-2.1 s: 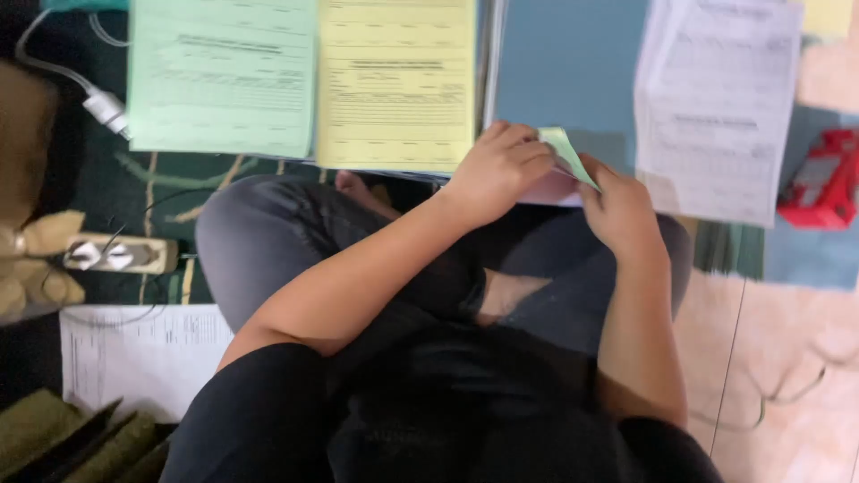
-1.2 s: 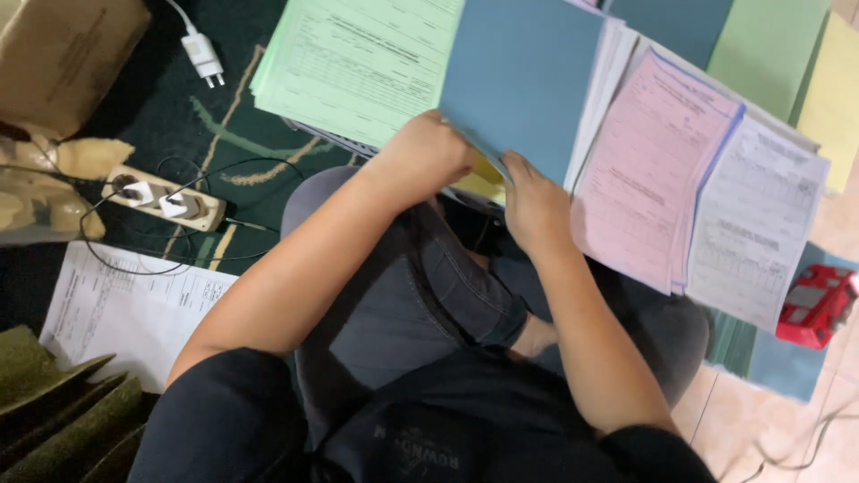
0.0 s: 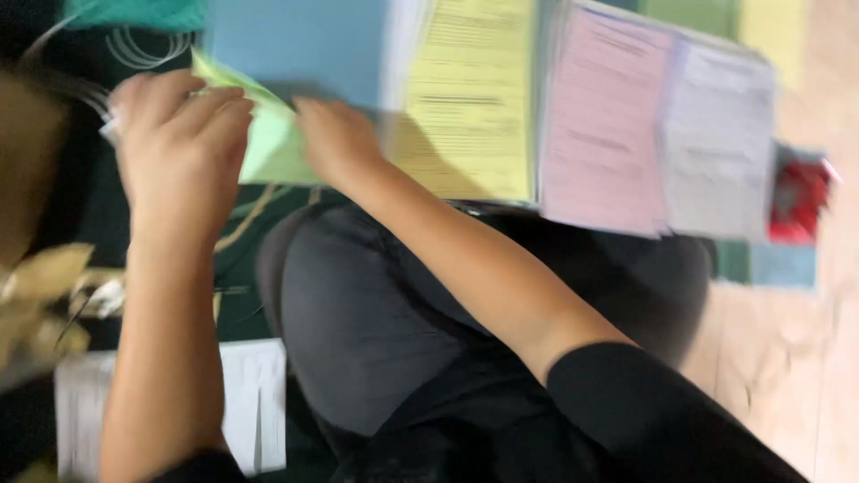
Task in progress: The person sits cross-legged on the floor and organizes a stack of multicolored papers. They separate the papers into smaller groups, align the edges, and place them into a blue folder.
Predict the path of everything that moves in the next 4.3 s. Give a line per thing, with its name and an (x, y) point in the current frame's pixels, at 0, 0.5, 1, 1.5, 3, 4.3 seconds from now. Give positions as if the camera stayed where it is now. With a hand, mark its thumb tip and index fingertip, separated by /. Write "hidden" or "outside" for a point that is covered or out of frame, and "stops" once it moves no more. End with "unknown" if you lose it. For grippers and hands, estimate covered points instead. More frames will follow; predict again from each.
stack of multicolored papers with blue cover: (302, 47) outside (740, 144) (745, 144) (615, 110) (656, 120)
left hand: (243, 95)/(246, 110) (690, 219)/(684, 219) (684, 234)/(668, 215) (678, 193)/(679, 182) (560, 217)/(552, 211) (596, 188)/(599, 186)
right hand: (307, 125)/(297, 107) (851, 160)/outside (741, 214)/(721, 197) (785, 186)/(786, 191) (606, 196)/(609, 190) (623, 210)/(611, 196)

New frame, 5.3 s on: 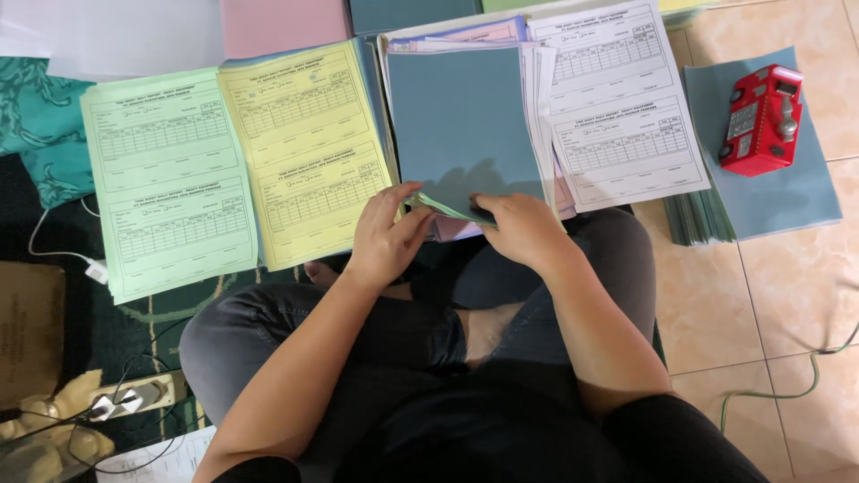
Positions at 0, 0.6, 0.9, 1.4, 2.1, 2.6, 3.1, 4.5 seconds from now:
left hand: (431, 211)/(428, 210) (437, 221)/(428, 184) (435, 220)/(428, 180) (432, 225)/(433, 193) (433, 224)/(434, 198) (432, 224)/(436, 198) (432, 225)/(435, 201) (432, 223)/(434, 205)

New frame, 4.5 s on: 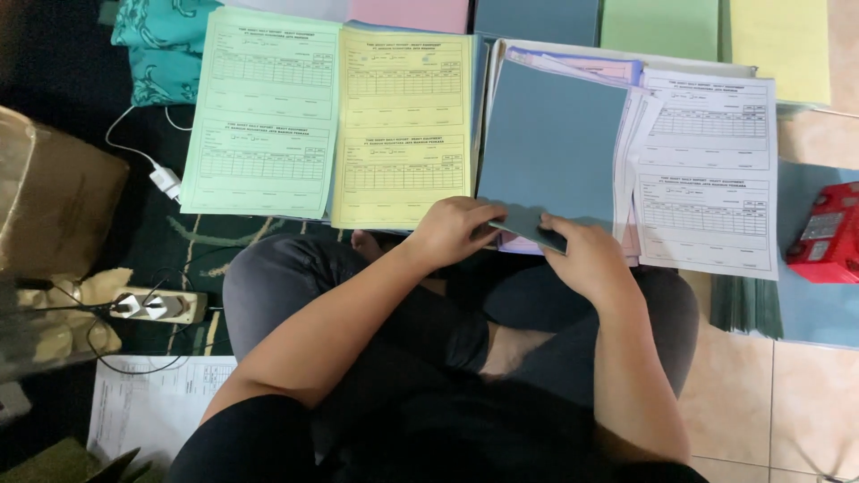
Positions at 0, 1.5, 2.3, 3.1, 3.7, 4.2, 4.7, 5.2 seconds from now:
stack of multicolored papers with blue cover: (560, 150) (566, 158) (563, 155) (566, 153) (554, 152) (412, 65) (396, 120) (398, 122)
left hand: (498, 229)/(507, 213) (476, 200)/(477, 163) (373, 152)/(350, 131) (353, 127)/(346, 105) (370, 238)/(359, 209) (359, 223)/(362, 217) (346, 208)/(347, 211) (349, 197)/(345, 206)
right hand: (547, 243)/(544, 219) (559, 248)/(550, 222) (553, 248)/(548, 227) (555, 248)/(550, 224) (551, 243)/(560, 232) (440, 159)/(422, 144) (412, 208)/(401, 193) (407, 214)/(404, 193)

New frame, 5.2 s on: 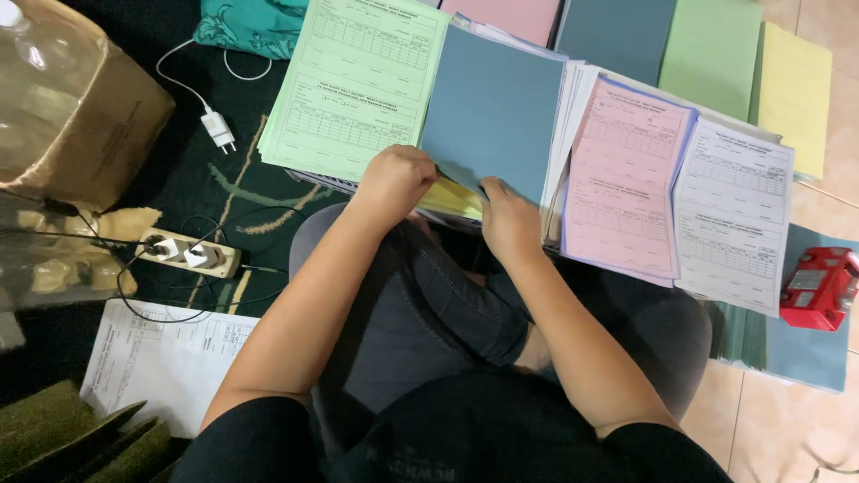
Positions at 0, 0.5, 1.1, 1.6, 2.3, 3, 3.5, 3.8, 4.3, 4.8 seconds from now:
stack of multicolored papers with blue cover: (499, 114) (503, 116) (500, 114) (502, 116) (503, 117) (499, 94) (362, 63) (361, 77) (446, 30) (804, 199)
left hand: (430, 175)/(426, 183) (438, 170)/(434, 173) (438, 169)/(437, 170) (439, 167)/(437, 169) (443, 161)/(438, 164) (315, 164)/(302, 133) (299, 169)/(293, 150) (274, 148)/(268, 161) (447, 114)/(459, 102) (698, 294)/(688, 272)
right hand: (486, 202)/(484, 182) (466, 204)/(485, 183) (483, 202)/(486, 181) (481, 202)/(485, 181) (481, 202)/(486, 182) (536, 140)/(540, 143) (378, 142)/(357, 144) (368, 165)/(349, 153) (500, 76)/(517, 71) (838, 232)/(816, 211)

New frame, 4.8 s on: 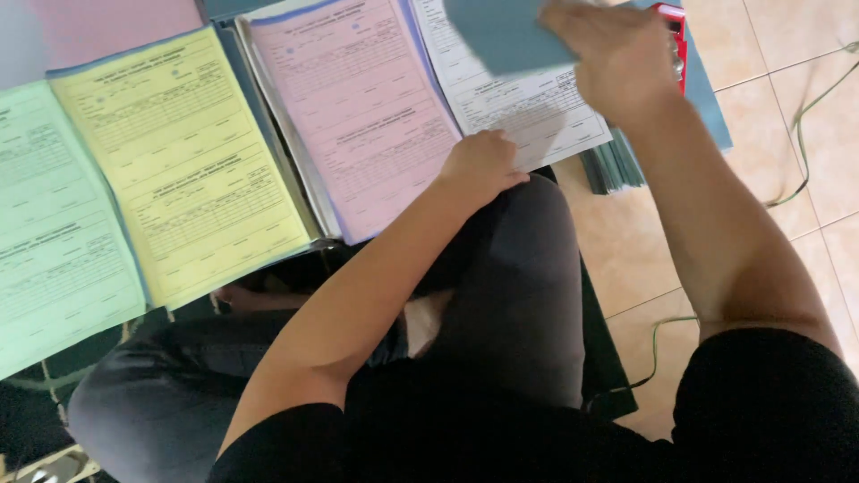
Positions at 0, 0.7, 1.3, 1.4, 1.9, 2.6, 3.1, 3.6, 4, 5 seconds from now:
stack of multicolored papers with blue cover: (517, 30) (519, 65) (409, 74) (364, 94) (353, 112) (351, 112) (351, 114) (345, 117) (343, 116) (333, 95)
left hand: (518, 176)/(500, 158) (509, 153)/(500, 161) (390, 237)/(373, 216) (388, 236)/(372, 214) (382, 235)/(371, 209) (389, 231)/(370, 212) (369, 221)/(366, 221) (384, 244)/(367, 231) (382, 239)/(363, 238) (226, 261)/(205, 243)
right hand: (567, 45)/(538, 33) (547, 149)/(535, 126) (497, 109)/(452, 89) (432, 140)/(406, 132) (417, 179)/(395, 173) (416, 182)/(396, 175) (420, 185)/(403, 179) (415, 194)/(391, 186) (405, 199)/(384, 189) (396, 117)/(395, 89)

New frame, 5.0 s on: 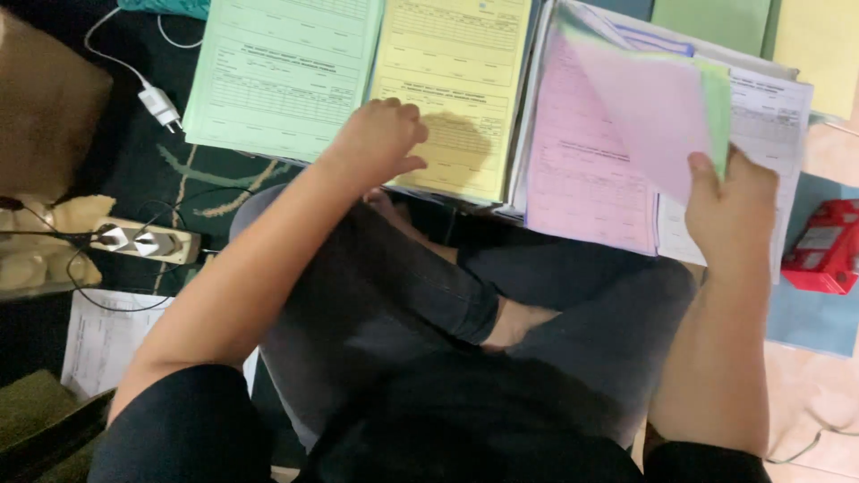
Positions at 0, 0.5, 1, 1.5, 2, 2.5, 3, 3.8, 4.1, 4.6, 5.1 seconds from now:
stack of multicolored papers with blue cover: (644, 107) (436, 60) (424, 41) (267, 38) (462, 70) (743, 168) (761, 180) (604, 130) stops
left hand: (427, 173)/(419, 148) (369, 167)/(362, 175) (280, 138)/(269, 109) (208, 131)/(194, 147) (472, 202)/(449, 203) (678, 265)/(675, 247) (724, 228)/(718, 234) (536, 225)/(531, 224) (553, 210)/(543, 214) (550, 209)/(547, 213) (533, 179)/(540, 168)
right hand: (692, 157)/(699, 135) (451, 163)/(424, 141) (453, 71)/(476, 48) (261, 132)/(269, 116) (595, 85)/(608, 79) (778, 227)/(752, 205) (732, 256)/(731, 230) (622, 224)/(600, 205) (614, 218)/(606, 202) (611, 219)/(602, 202) (631, 210)/(637, 199)

